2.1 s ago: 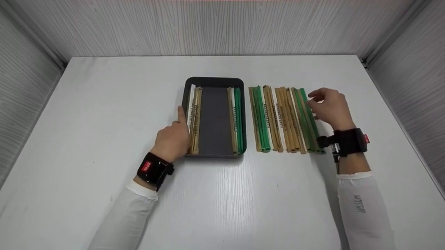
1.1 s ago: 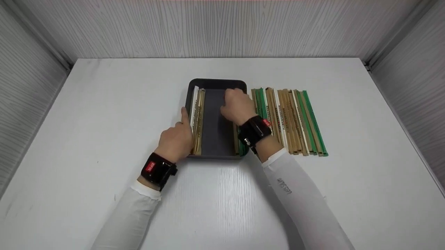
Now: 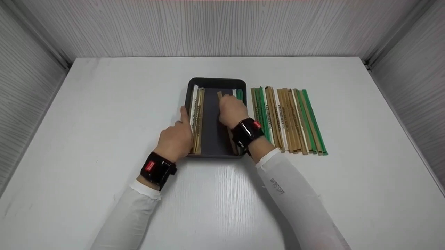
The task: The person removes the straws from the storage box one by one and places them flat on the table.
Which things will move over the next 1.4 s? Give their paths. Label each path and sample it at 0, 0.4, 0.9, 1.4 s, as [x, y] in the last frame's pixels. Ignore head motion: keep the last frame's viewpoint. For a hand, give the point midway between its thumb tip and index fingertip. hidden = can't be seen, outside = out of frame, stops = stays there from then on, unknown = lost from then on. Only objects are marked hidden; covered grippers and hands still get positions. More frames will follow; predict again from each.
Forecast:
brown paper-wrapped straw: [227, 123] [226, 122] [218, 109] [250, 92]
right hand: [222, 108] [220, 111] [214, 96] [247, 77]

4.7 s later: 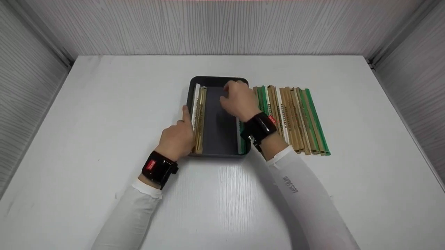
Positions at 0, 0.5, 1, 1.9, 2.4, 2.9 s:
white paper-wrapped straw: [238, 124] [238, 121] [236, 121] [230, 120] [224, 111] [251, 92]
right hand: [221, 90] [223, 102] [226, 102] [222, 110] [219, 96] [246, 77]

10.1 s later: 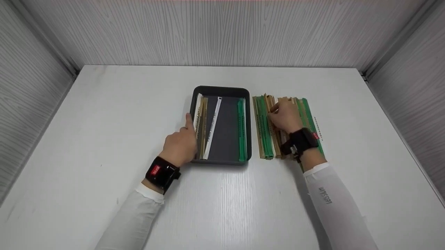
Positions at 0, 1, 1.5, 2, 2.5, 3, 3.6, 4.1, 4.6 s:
white paper-wrapped straw: [213, 128] [213, 128] [213, 128] [214, 128] [218, 128] [222, 114] [265, 107] [287, 118] [282, 126]
right hand: [267, 108] [244, 92] [209, 107] [210, 120] [212, 118] [216, 102] [259, 93] [282, 102] [281, 112]

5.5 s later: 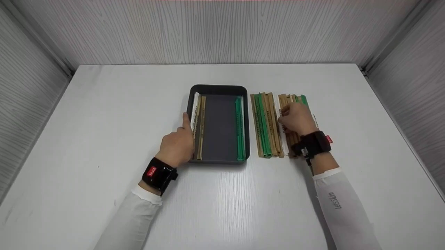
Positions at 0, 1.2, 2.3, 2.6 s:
brown paper-wrapped straw: [202, 128] [201, 128] [209, 124] [217, 115]
right hand: [277, 113] [200, 115] [205, 120] [214, 105]

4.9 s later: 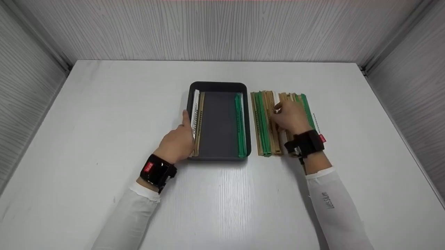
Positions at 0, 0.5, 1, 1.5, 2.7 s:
brown paper-wrapped straw: [200, 124] [200, 124] [199, 124] [203, 125] [237, 96]
right hand: [270, 109] [243, 95] [202, 113] [199, 119] [234, 88]

